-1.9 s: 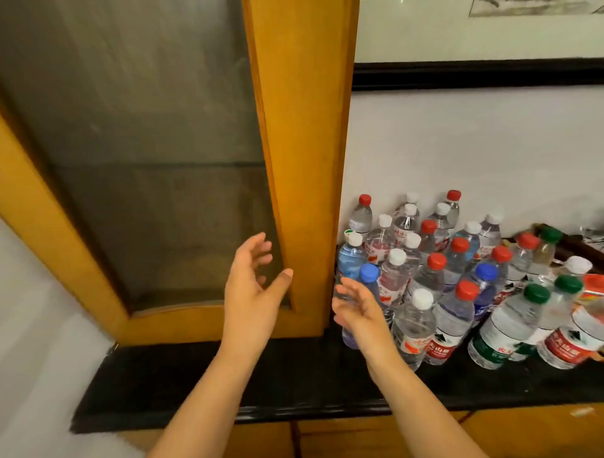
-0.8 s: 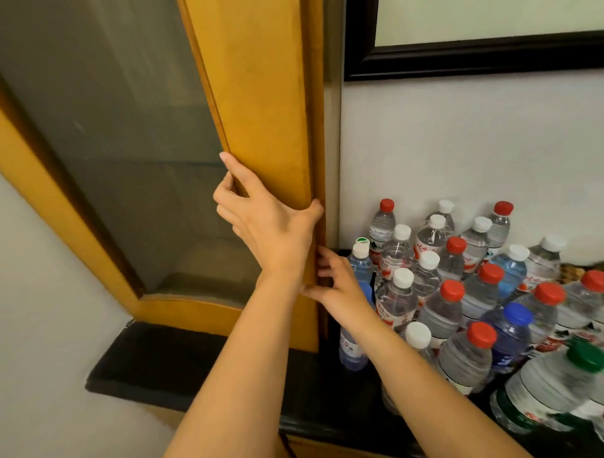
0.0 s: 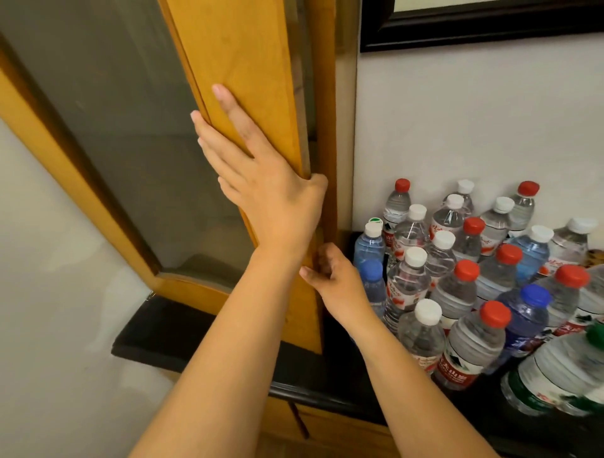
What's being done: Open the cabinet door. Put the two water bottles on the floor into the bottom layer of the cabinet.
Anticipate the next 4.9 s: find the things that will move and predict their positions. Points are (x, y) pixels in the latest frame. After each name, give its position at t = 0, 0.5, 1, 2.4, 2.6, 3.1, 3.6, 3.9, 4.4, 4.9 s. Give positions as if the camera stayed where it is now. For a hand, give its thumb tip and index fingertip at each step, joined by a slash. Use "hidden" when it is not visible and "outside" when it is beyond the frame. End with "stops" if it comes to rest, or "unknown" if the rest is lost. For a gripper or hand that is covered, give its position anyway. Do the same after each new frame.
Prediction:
wooden cabinet door with glass panel: (179, 156) (101, 226) outside outside outside (87, 314) stops
left hand: (315, 173)/(218, 98) (263, 238)/(123, 136) outside outside outside outside outside outside outside outside
right hand: (296, 265)/(306, 251) (254, 338)/(268, 324) outside outside outside outside outside outside outside outside

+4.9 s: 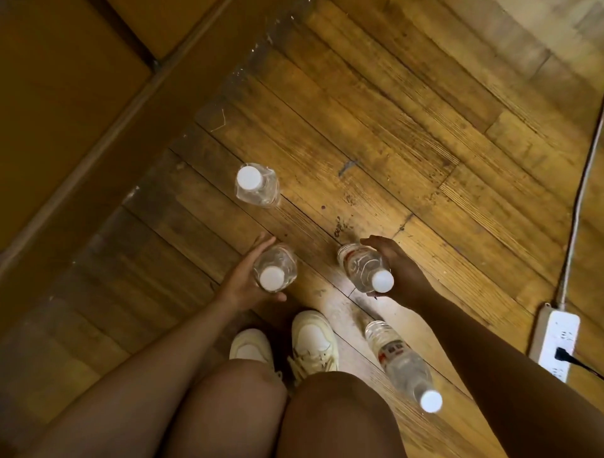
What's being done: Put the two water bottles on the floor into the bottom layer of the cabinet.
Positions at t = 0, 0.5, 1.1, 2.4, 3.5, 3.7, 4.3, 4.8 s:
white-capped water bottle with red and white label: (275, 267) (247, 268) hidden hidden hidden hidden hidden hidden
white-capped water bottle with red and white label: (363, 267) (382, 268) hidden hidden hidden hidden hidden hidden
left hand: (287, 301)/(275, 240) (261, 292)/(249, 253) unknown

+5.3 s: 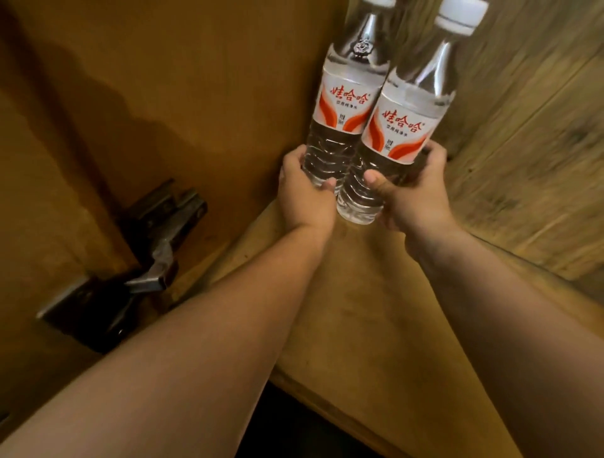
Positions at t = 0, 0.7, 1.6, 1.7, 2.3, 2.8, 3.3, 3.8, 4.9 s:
white-capped water bottle with red and white label: (401, 123) (401, 109) (390, 126) stops
left hand: (330, 179)/(309, 147) (345, 191)/(310, 134) (391, 353)/(400, 297) outside/(487, 424) unknown
right hand: (364, 171)/(407, 138) (365, 157)/(409, 135) (430, 331)/(419, 296) (496, 445)/(496, 423) unknown

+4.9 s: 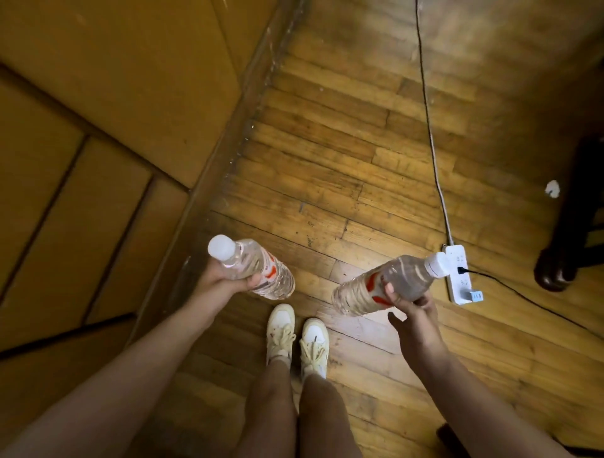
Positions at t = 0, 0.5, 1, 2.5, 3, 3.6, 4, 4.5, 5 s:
white-capped water bottle with red and white label: (255, 268) outside hidden hidden hidden hidden hidden hidden hidden
white-capped water bottle with red and white label: (389, 285) (252, 326) hidden hidden hidden hidden hidden hidden hidden
left hand: (262, 279)/(254, 251) outside unknown
right hand: (384, 290)/(392, 272) (241, 325)/(247, 256) unknown

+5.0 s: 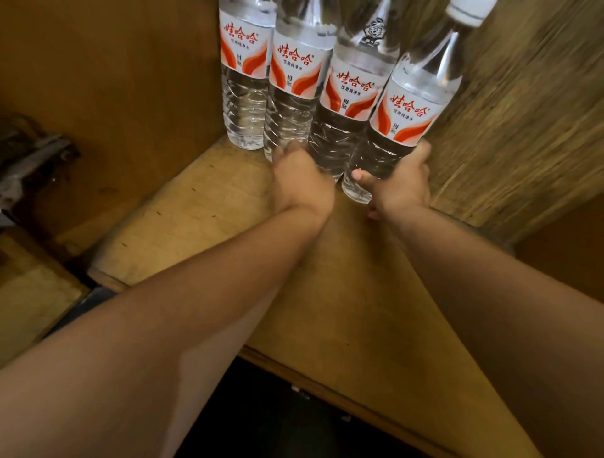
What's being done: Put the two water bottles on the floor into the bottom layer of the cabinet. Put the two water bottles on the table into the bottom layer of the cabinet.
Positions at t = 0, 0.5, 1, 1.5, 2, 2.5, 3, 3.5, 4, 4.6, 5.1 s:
blue-capped tinted Alps water bottle: outside outside outside outside outside outside outside outside hidden hidden (533, 326)
left hand: (321, 162)/(306, 141) (349, 187)/(325, 134) (343, 197)/(321, 133) (337, 280)/(349, 254) outside outside outside unknown
right hand: (355, 168)/(408, 141) (368, 162)/(407, 145) (365, 165)/(404, 147) (376, 294)/(386, 236) unknown

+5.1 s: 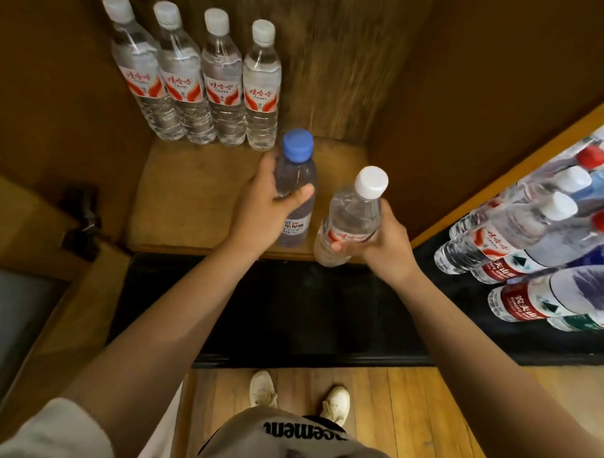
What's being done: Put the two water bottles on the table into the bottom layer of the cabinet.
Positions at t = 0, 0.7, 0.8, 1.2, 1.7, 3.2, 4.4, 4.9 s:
blue-capped tinted Alps water bottle: (294, 192) (298, 190) (299, 185) (301, 140) (296, 115) (297, 94) stops
white-capped water bottle with red and white label: (349, 219) (344, 204) (344, 202) (342, 151) (333, 110) (333, 99) stops
left hand: (312, 188)/(294, 150) (300, 236)/(275, 201) (300, 233)/(278, 204) (301, 188)/(278, 167) (297, 142)/(278, 133) (291, 164)/(283, 132) (412, 312)/(422, 306) (532, 247)/(511, 197)
right hand: (327, 247)/(352, 202) (321, 249)/(345, 208) (321, 244)/(345, 202) (319, 197)/(342, 160) (314, 147)/(338, 114) (326, 148)/(342, 128) (501, 365)/(490, 346) (544, 294)/(596, 274)

